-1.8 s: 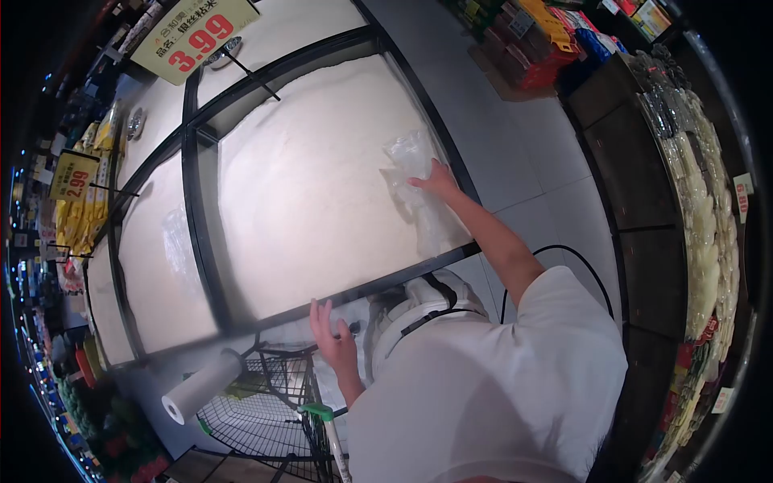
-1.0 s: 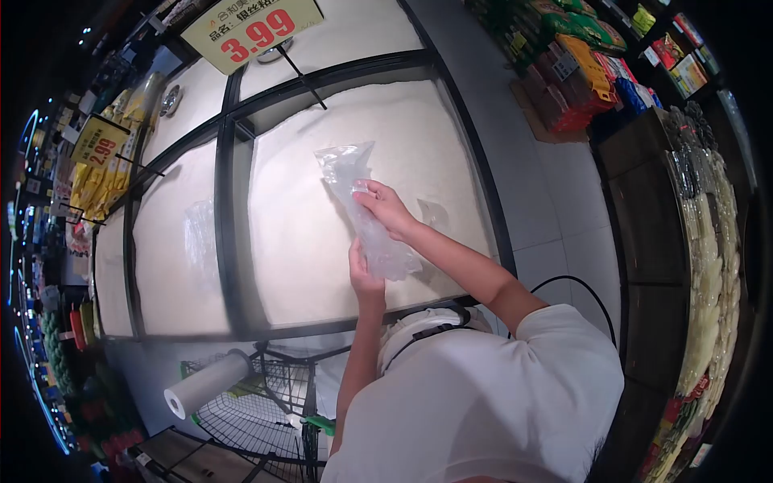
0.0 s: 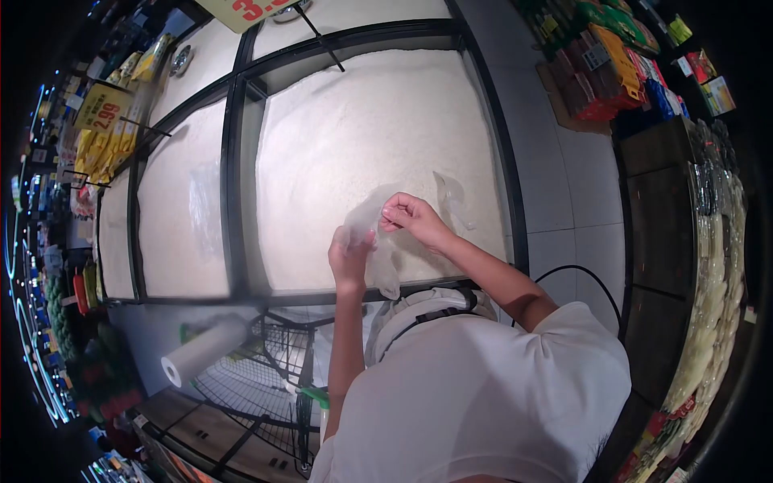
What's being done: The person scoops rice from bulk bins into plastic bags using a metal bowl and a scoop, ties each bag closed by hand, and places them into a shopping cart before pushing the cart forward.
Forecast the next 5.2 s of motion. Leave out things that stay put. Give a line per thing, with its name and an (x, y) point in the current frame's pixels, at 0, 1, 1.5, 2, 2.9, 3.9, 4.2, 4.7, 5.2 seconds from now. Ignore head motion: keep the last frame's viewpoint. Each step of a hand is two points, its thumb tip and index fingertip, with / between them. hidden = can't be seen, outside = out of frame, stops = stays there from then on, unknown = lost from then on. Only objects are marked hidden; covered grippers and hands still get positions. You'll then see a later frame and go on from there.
clear plastic bag: (373, 239) (364, 246) (393, 224) (383, 229) (391, 239) (345, 226) (342, 226) (346, 223) (335, 238)
clear plastic scoop: (451, 197) (451, 197) (451, 197) (451, 197) (451, 197) (409, 205) (395, 195) (362, 229) (401, 196)
left hand: (371, 234)/(363, 228) (305, 241)/(309, 236) (363, 258)/(368, 249) (340, 264)/(336, 236) (347, 260)/(350, 250) (355, 258)/(330, 234) (354, 255)/(329, 231) (357, 254)/(345, 218) (334, 263)/(305, 240)
right hand: (382, 215)/(381, 215) (400, 232)/(390, 235) (410, 177)/(399, 179) (423, 185)/(415, 188) (431, 198)/(441, 180) (422, 232)/(426, 232) (435, 229)/(436, 229) (390, 250)/(393, 237) (444, 224)/(448, 208)

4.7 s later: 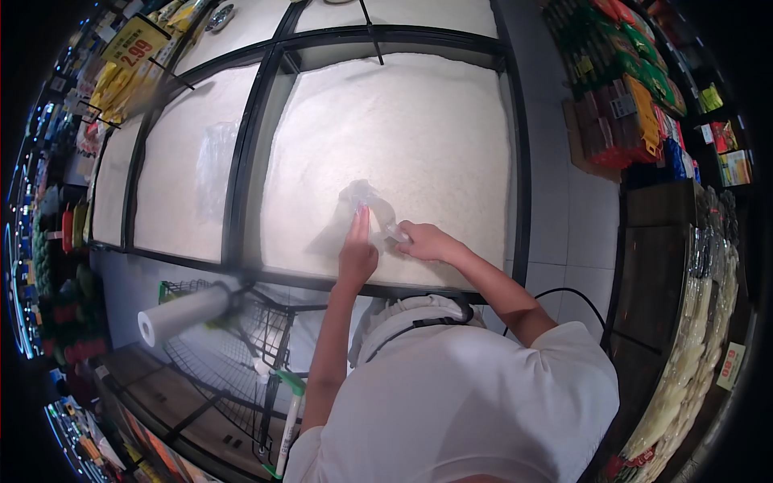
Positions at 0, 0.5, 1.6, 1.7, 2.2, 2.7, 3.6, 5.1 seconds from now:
clear plastic bag: (361, 211) (345, 224) (348, 229) (343, 228) (343, 229) (340, 229) (330, 218) (382, 224)
clear plastic scoop: (383, 220) (427, 196) (354, 232) (355, 236) (458, 209) stops
left hand: (365, 245)/(362, 207) (339, 249)/(315, 220) (344, 247)/(323, 216) (342, 250)/(320, 219) (335, 251)/(311, 225) (334, 252)/(308, 226) (318, 241)/(291, 214) (376, 208)/(379, 213)
right hand: (398, 248)/(403, 235) (457, 233)/(462, 219) (385, 253)/(384, 251) (376, 256)/(378, 243) (481, 227)/(486, 220) (385, 223)/(386, 206) (354, 173)/(349, 173) (406, 247)/(396, 202)

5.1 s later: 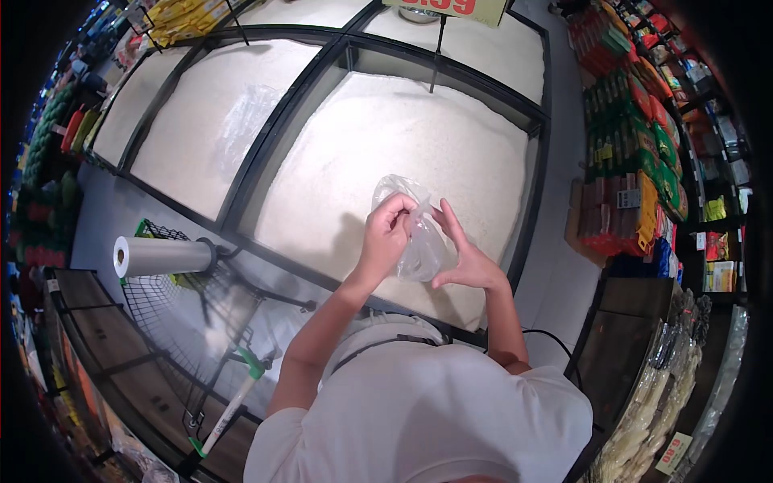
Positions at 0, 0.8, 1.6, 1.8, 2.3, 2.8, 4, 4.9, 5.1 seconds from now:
clear plastic bag: (413, 232) (477, 210) (423, 247) (428, 243) (430, 240) (434, 252) (415, 258) (414, 283) (418, 280)
left hand: (414, 216)/(416, 221) (452, 266)/(417, 207) (413, 237)/(418, 221) (419, 232)/(413, 215) (440, 267)/(428, 231) (423, 253)/(419, 242) (402, 245)/(414, 238) (407, 287)/(419, 286) (415, 287)/(424, 284)
right hand: (428, 259)/(430, 217) (444, 214)/(437, 221) (448, 218)/(442, 216) (419, 247)/(426, 231) (419, 242)/(428, 223) (424, 252)/(428, 235) (422, 255)/(419, 244) (409, 262)/(409, 262) (413, 262)/(412, 260)

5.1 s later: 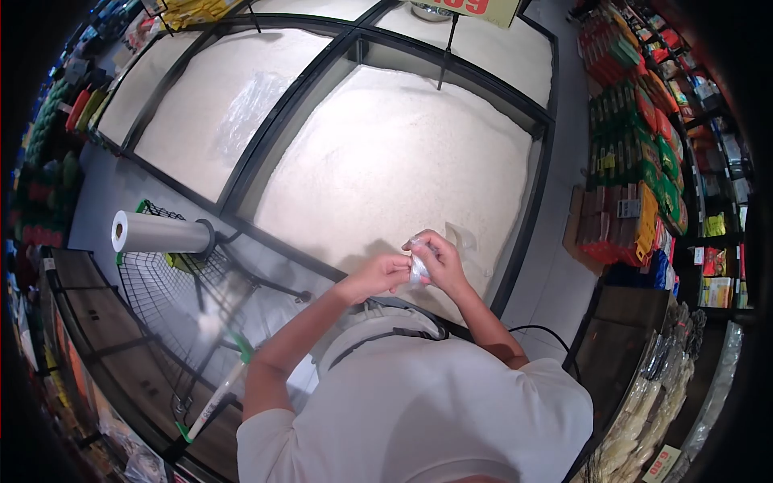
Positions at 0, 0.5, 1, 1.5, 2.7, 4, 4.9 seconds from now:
clear plastic bag: (417, 268) (420, 262) (425, 266) (430, 284) (398, 319) (350, 330) (200, 410)
left hand: (414, 275)/(423, 273) (405, 269)/(417, 268) (411, 275)/(416, 272) (413, 285)/(418, 279) (390, 333)/(392, 327) (335, 332)/(332, 326) (205, 417)/(198, 415)
right hand: (413, 250)/(412, 248) (423, 280)/(415, 261) (417, 275)/(419, 255) (413, 277)/(413, 269) (398, 330)/(379, 315) (347, 320)/(335, 309) (226, 370)/(227, 369)

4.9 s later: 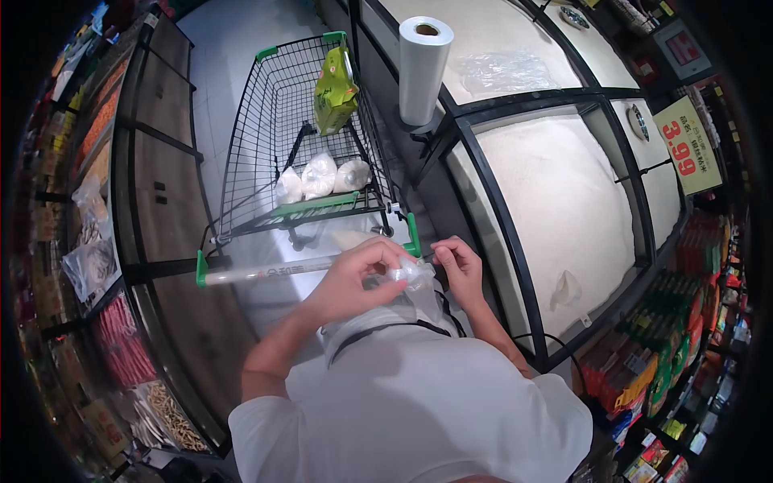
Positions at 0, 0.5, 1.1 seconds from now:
clear plastic bag: (405, 273) (330, 224) (284, 167)
left hand: (400, 285)/(393, 276) (309, 217)/(304, 209) (274, 171)/(271, 167)
right hand: (437, 249)/(432, 248) (370, 233)/(371, 233) (362, 228)/(368, 230)

